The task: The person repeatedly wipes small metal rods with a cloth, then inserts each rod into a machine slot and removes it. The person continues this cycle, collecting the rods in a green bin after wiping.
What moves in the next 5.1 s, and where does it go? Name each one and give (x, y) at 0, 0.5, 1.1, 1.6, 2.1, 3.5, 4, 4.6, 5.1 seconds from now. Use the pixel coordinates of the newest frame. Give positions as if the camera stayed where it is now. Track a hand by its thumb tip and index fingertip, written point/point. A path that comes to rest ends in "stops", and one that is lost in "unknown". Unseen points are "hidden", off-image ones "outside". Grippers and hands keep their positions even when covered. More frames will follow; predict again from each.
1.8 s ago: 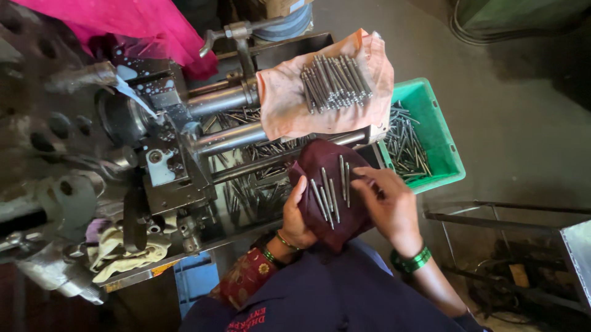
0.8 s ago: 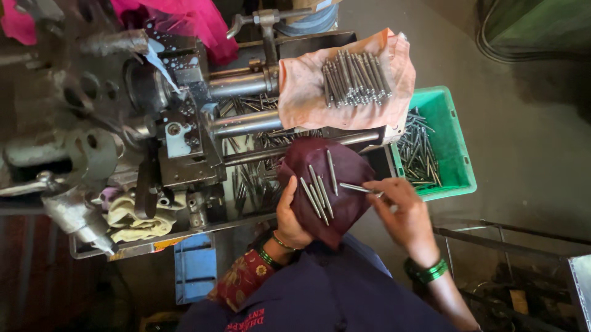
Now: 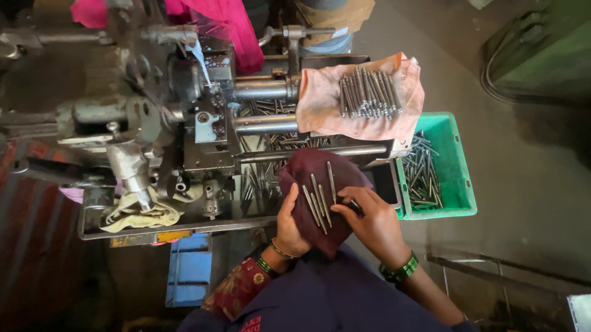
maroon cloth: (323, 196) (309, 203) (295, 208) (297, 196) (302, 184) (308, 159) (301, 156) (323, 165) (320, 157)
small metal rod: (356, 204) (371, 201) hidden hidden hidden hidden hidden hidden hidden
small metal rod: (331, 183) (333, 196) (351, 102) (348, 93) hidden hidden hidden hidden hidden
small bunch of metal rods: (317, 204) (298, 209) (284, 217) (287, 205) (294, 192) (306, 163) (295, 157) (319, 169) (318, 163)
left hand: (292, 185)/(319, 180) (271, 193)/(296, 185) (255, 204)/(278, 196) (261, 189)/(287, 182) (267, 174)/(299, 165) (276, 156)/(299, 142) (273, 149)/(291, 135) (299, 156)/(320, 147) (292, 153)/(314, 141)
right hand: (335, 207)/(343, 193) (355, 197)/(355, 190) (352, 79)/(352, 75) (351, 68)/(345, 59) (338, 90)/(331, 83) (324, 184)/(328, 178) (361, 164)/(363, 160) (396, 38)/(398, 40) (363, 109)/(358, 98)

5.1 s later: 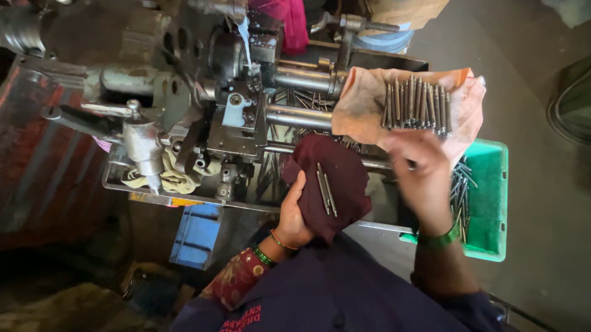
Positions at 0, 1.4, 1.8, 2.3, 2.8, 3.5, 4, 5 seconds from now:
maroon cloth: (330, 184) (300, 192) (259, 195) (234, 201) (231, 194) (233, 196) (234, 198) (250, 177)
small metal rod: hidden (305, 177) (289, 92) (217, 46) (211, 31) (254, 30) (237, 37) (204, 25)
left hand: (300, 173)/(328, 165) (297, 181)/(301, 174) (250, 179)/(253, 168) (220, 184)/(227, 176) (212, 179)/(219, 172) (219, 180)/(228, 175) (219, 182)/(227, 176) (242, 165)/(251, 160)
right hand: (388, 149)/(384, 137) (313, 182)/(310, 174) (288, 110)/(283, 83) (219, 42)/(233, 49) (210, 29)/(225, 34) (273, 28)/(270, 25) (260, 39)/(254, 33) (226, 48)/(222, 31)

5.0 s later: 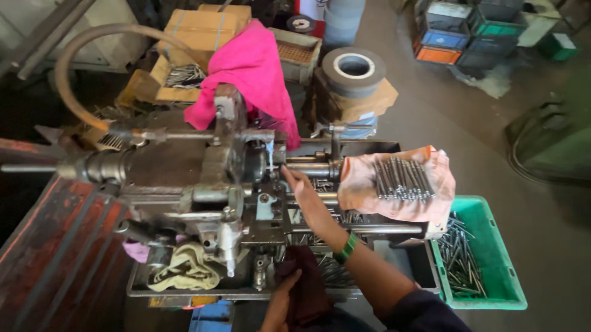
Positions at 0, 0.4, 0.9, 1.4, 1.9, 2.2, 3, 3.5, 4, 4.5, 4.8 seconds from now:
maroon cloth: (305, 284) (319, 272) (356, 276) (351, 265) (347, 259) (335, 250) (339, 238) (353, 247) (357, 253) (352, 256) (344, 257)
small bunch of metal rods: hidden hidden hidden hidden hidden hidden hidden (360, 251) (363, 256) (367, 269) (380, 267)
left hand: (297, 273)/(301, 265) (310, 255)/(324, 252) (346, 259)/(363, 258) (338, 249)/(353, 250) (332, 244)/(345, 242) (315, 242)/(328, 234) (326, 235)/(343, 229) (331, 243)/(355, 236) (351, 262)/(360, 253) (357, 266)/(352, 260) (345, 261)/(342, 256)
right hand: (298, 183)/(285, 167) (326, 261)/(321, 230) (365, 281)/(361, 256) (375, 288)/(363, 264) (369, 264)/(365, 258) (354, 284)/(346, 249) (368, 265)/(364, 251) (384, 254)/(383, 246) (383, 271)/(384, 259) (383, 279)/(381, 268) (397, 271)/(396, 262)

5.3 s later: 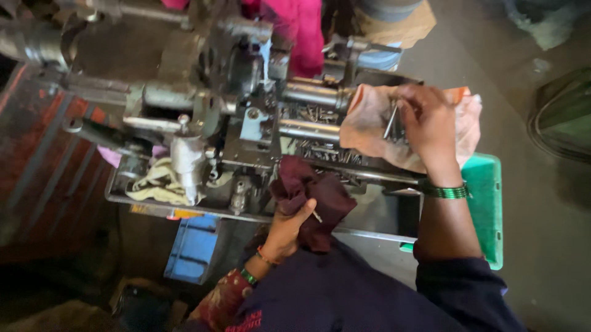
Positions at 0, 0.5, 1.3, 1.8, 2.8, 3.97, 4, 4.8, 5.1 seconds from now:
maroon cloth: (311, 198) (310, 187) (319, 195) (348, 194) (492, 294) (354, 212) (355, 213) (359, 205) (365, 208)
small metal rod: (316, 216) (315, 204) (410, 122) (409, 114) (407, 97) stops
left hand: (312, 203)/(309, 194) (307, 188)/(307, 183) (307, 192)/(324, 189) (332, 194)/(351, 200) (491, 288)/(500, 301) (343, 217)/(340, 199) (343, 216)/(339, 199) (349, 215)/(343, 198) (348, 212)/(352, 198)
right hand: (405, 104)/(405, 91) (320, 211)/(321, 200) (421, 100)/(422, 102) (412, 128)/(415, 111) (500, 326)/(521, 317) (466, 176)/(473, 161) (466, 177)/(473, 161) (479, 172)/(481, 172) (458, 174)/(463, 174)

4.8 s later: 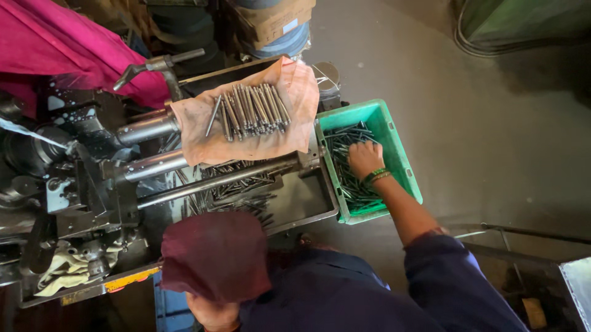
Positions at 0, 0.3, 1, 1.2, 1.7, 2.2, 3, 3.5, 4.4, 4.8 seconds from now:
maroon cloth: (215, 255) (226, 253) (232, 257) (230, 258) (243, 253) (263, 245) (219, 244) (171, 300) (94, 285) (51, 285)
small metal rod: (213, 116) (213, 116) (213, 116) (213, 116) (213, 116) (213, 116) (213, 116) (213, 116) (58, 127) (24, 133)
handful of metal rods: hidden hidden hidden hidden hidden (355, 151) (225, 249) hidden hidden hidden
left hand: (195, 278)/(196, 255) (196, 274)/(211, 247) (208, 274)/(208, 254) (199, 276)/(213, 250) (211, 266)/(232, 243) (225, 248)/(250, 228) (196, 254)/(216, 235) (147, 299)/(165, 273) (65, 290)/(73, 273) (23, 281)/(32, 263)
right hand: (347, 152)/(350, 149) (332, 161)/(339, 157) (343, 179)/(341, 169) (340, 170)/(339, 160) (333, 169)/(339, 167) (345, 158)/(354, 159) (255, 283)/(234, 267) (210, 148)/(190, 139) (31, 134)/(28, 128) (3, 136)/outside

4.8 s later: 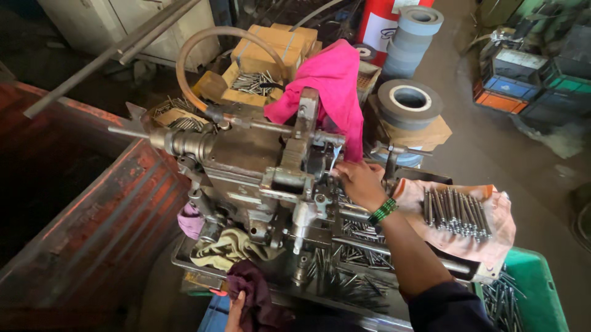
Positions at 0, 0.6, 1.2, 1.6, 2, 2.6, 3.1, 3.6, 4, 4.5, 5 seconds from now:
maroon cloth: (253, 295) (246, 276) (231, 276) (219, 277) (240, 271) (305, 288) (424, 314) outside outside outside outside
left hand: (244, 280)/(242, 264) (237, 263)/(242, 254) (228, 261)/(234, 253) (223, 254)/(231, 247) (242, 248)/(253, 241) (300, 281)/(319, 275) (421, 291)/(433, 286) (476, 316)/(521, 331) outside outside outside
right hand: (340, 174)/(336, 172) (339, 173)/(333, 169) (333, 173)/(329, 169) (344, 128)/(337, 110) (332, 118)/(328, 93) (379, 224)/(378, 206) (455, 328)/(462, 293) outside outside outside outside

